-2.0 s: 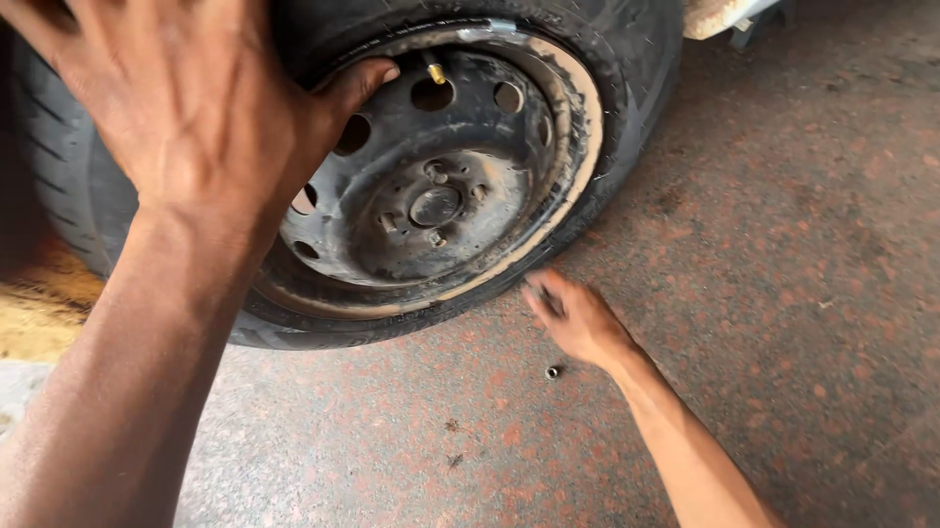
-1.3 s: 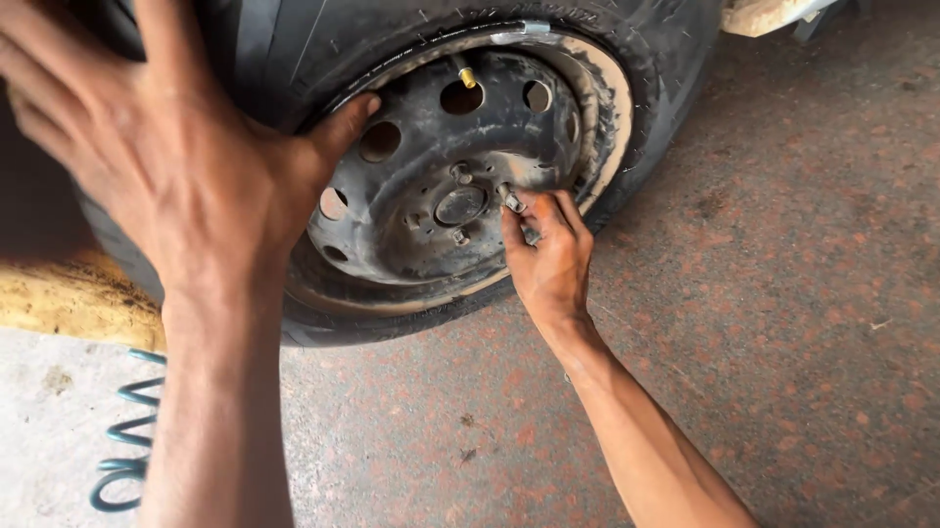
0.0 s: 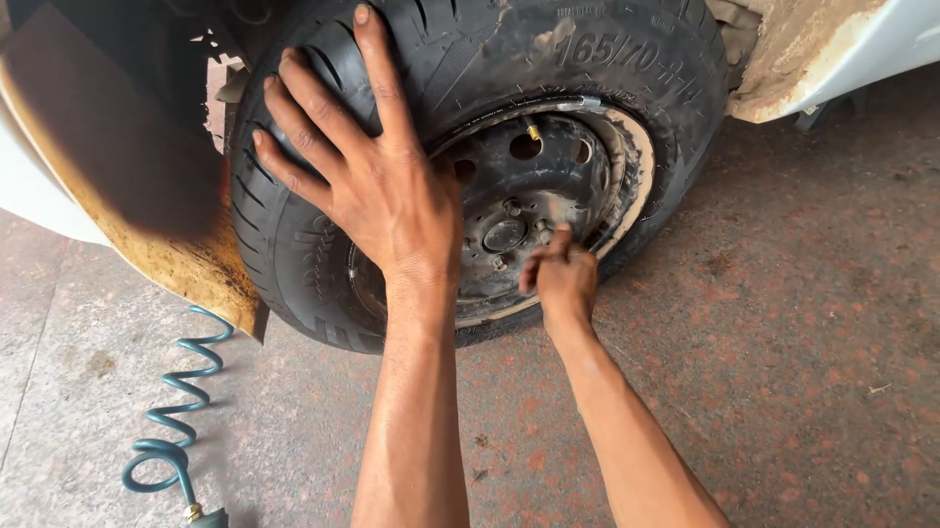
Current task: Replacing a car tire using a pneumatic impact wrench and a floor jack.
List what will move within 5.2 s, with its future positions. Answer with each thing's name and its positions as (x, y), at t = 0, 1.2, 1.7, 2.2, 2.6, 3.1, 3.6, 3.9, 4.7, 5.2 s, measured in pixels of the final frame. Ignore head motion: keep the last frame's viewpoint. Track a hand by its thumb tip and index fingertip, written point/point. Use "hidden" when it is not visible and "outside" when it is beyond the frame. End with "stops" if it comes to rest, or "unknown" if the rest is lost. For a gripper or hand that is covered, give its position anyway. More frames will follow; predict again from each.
steel lug nut: hidden hidden hidden (582, 392) (555, 341) (511, 255) (483, 247) stops
left hand: (395, 157)/(359, 29) (402, 166)/(356, 31) (424, 173)/(367, 65) (596, 426)/(599, 385) (557, 358)/(562, 361) (500, 262)/(504, 252) (471, 252)/(477, 245) (472, 253)/(483, 245) (471, 244)/(478, 241) (475, 242)/(484, 240)
right hand: (550, 225)/(538, 248) (551, 227)/(535, 249) (550, 229)/(534, 244) (552, 218)/(540, 240) (561, 223)/(536, 238) (572, 214)/(545, 244) (549, 224)/(547, 236) (551, 221)/(542, 241) (552, 224)/(546, 239) (567, 222)/(541, 244)

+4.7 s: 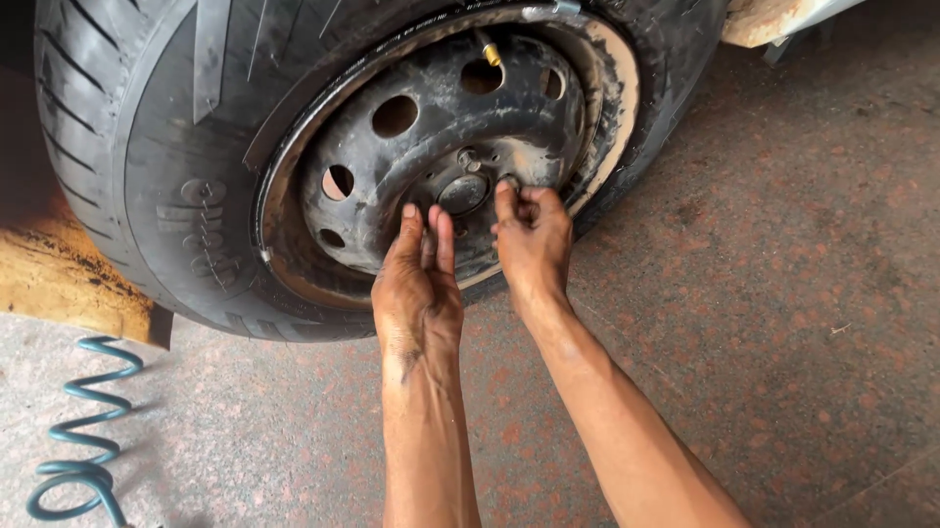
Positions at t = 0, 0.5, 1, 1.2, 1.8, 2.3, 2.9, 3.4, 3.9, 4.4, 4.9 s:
left hand: (405, 212)/(415, 207) (410, 209)/(423, 205) (411, 214)/(430, 212) (407, 217)/(424, 208) (411, 218)/(432, 228) (422, 220)/(430, 215) (406, 231)/(425, 221) (402, 213)/(433, 220) (416, 210)/(444, 214) (412, 200)/(443, 206) (411, 213)/(440, 212)
right hand: (503, 182)/(497, 200) (521, 179)/(492, 206) (428, 239)/(429, 206) (424, 236)/(427, 206) (454, 201)/(433, 241) (459, 187)/(478, 172) (420, 241)/(421, 209) (468, 200)/(449, 229) (469, 221)/(456, 223) (461, 167)/(477, 172) (454, 171)/(493, 167)

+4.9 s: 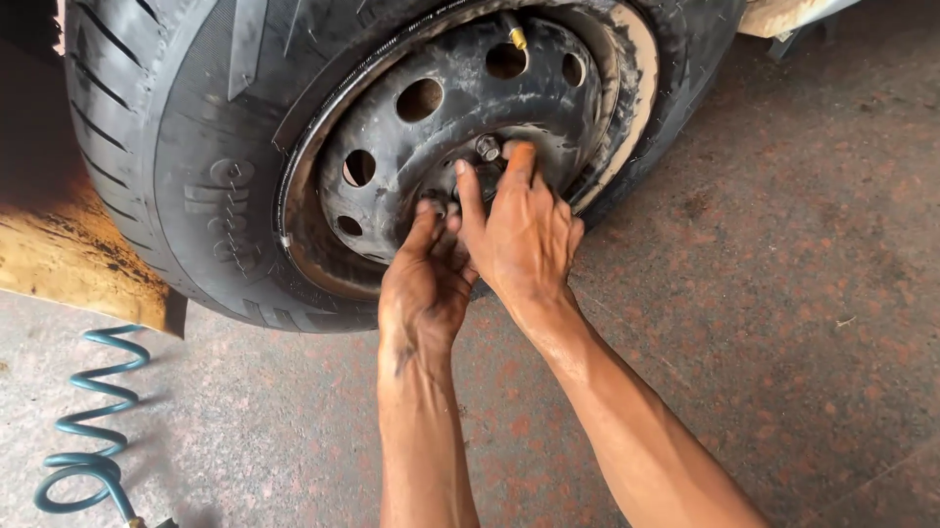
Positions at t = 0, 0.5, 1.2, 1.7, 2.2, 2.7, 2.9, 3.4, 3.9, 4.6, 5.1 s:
silver pneumatic impact wrench: (156, 524) (156, 524) (156, 524) (156, 524) (156, 524) (156, 524) (156, 524) (156, 524) (156, 524) outside outside
steel lug nut: hidden hidden hidden hidden hidden hidden hidden hidden (483, 214) (462, 219) (462, 219)
left hand: (425, 205)/(453, 205) (427, 188)/(452, 191) (422, 190)/(450, 206) (431, 195)/(452, 203) (427, 223)/(446, 224) (406, 267)/(374, 295) (399, 272)/(335, 285) (380, 274)/(275, 328) (378, 266)/(274, 328) outside outside/(344, 516)
right hand: (470, 162)/(508, 159) (477, 165)/(509, 162) (535, 161)/(507, 192) (532, 170)/(508, 200) (485, 193)/(475, 219) (449, 190)/(433, 222) (453, 194)/(440, 230) (463, 189)/(434, 230) (465, 189)/(423, 231) (428, 255)/(401, 308) (417, 450)/(422, 379)

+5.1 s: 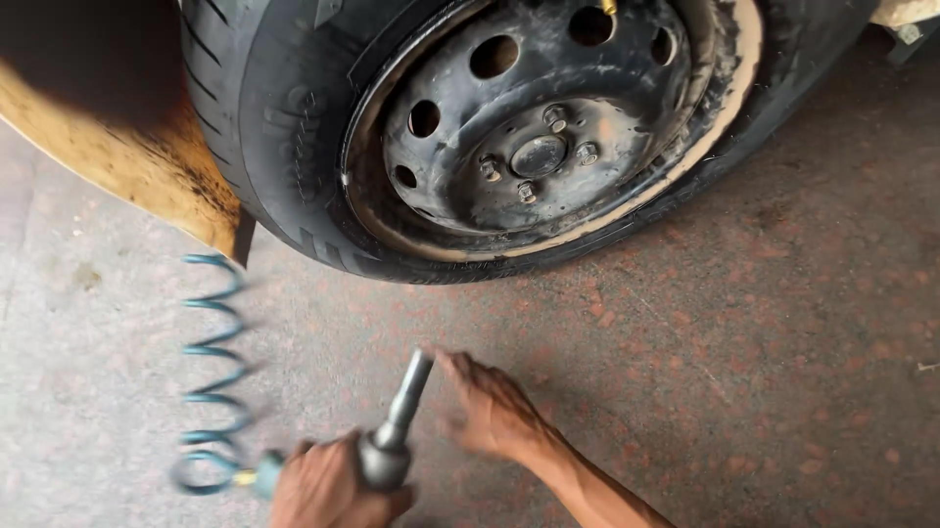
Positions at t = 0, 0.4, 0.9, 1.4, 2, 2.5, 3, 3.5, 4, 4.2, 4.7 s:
silver pneumatic impact wrench: (367, 463) hidden (833, 487) (683, 413) (583, 361) (583, 330) (650, 362) (733, 321) (760, 311) stops
left hand: (409, 495)/(367, 447) (533, 270)/(514, 287) (623, 299)/(600, 317) (548, 244)/(546, 272) (529, 214)/(530, 240) (533, 198)/(535, 226) (557, 221)/(562, 243) (638, 193)/(628, 232) (602, 173)/(593, 216) (614, 178)/(616, 226) (629, 177)/(638, 234)
right hand: (443, 406)/(461, 342) (462, 386)/(482, 341) (513, 399)/(518, 375) (497, 389)/(498, 412) (498, 399)/(491, 370) (510, 371)/(508, 357) (524, 349)/(523, 357) (599, 336)/(598, 353) (599, 327)/(598, 342) (602, 326)/(602, 341) (599, 334)/(601, 348)

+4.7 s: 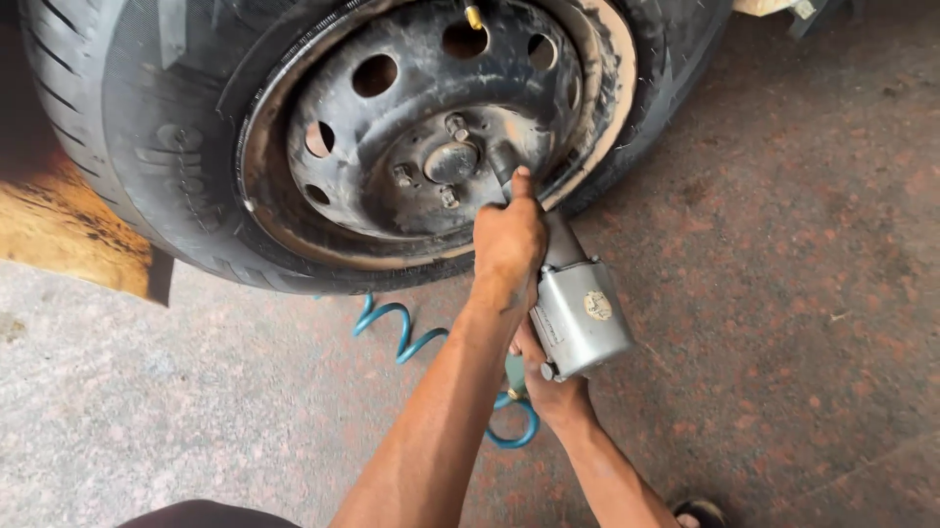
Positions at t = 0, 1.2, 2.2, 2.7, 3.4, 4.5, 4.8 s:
silver pneumatic impact wrench: (576, 296) (574, 298) (480, 331) (478, 329) (479, 330) (540, 309) (559, 296)
left hand: (524, 170)/(545, 222) (526, 170)/(536, 213) (417, 194)/(439, 221) (428, 196)/(432, 223) (433, 195)/(439, 224) (463, 165)/(496, 217) (501, 155)/(497, 165)
right hand: (519, 321)/(523, 334) (515, 324)/(522, 345) (433, 359)/(445, 371) (431, 353)/(446, 371) (433, 352)/(448, 371) (482, 337)/(485, 365) (487, 325)/(496, 340)

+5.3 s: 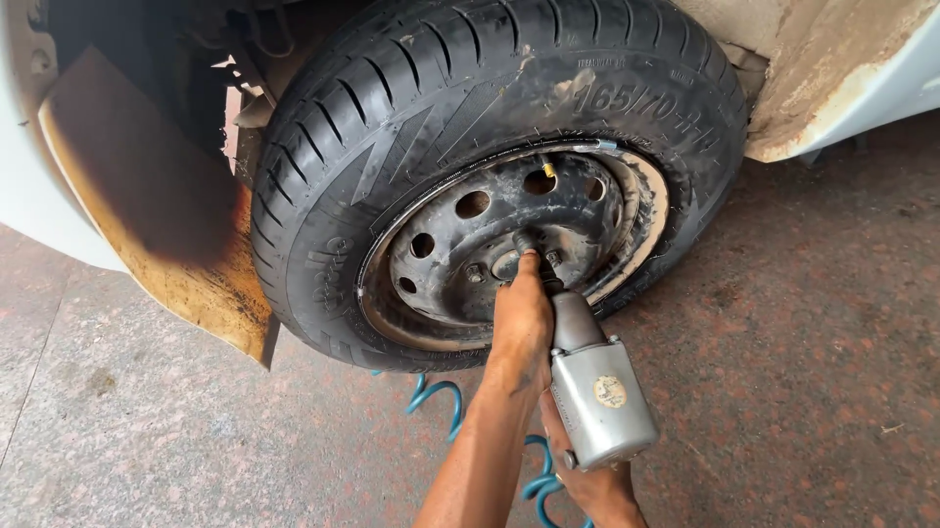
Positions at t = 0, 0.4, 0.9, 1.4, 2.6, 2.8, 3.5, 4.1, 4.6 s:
silver pneumatic impact wrench: (595, 378) (597, 379) (592, 379) (612, 401) (619, 390) (621, 391) (588, 419) (578, 416) (578, 416)
left hand: (526, 250)/(552, 268) (533, 250)/(551, 278) (534, 251)/(538, 284) (550, 268)/(574, 306) (565, 272)/(575, 304) (567, 275)/(571, 307) (534, 309)/(548, 337) (526, 302)/(545, 339) (535, 301)/(550, 342)
right hand: (545, 408)/(552, 419) (546, 406)/(554, 414) (541, 405)/(550, 423) (553, 412)/(550, 435) (568, 412)/(574, 433) (566, 411)/(572, 431) (531, 434)/(533, 444) stops

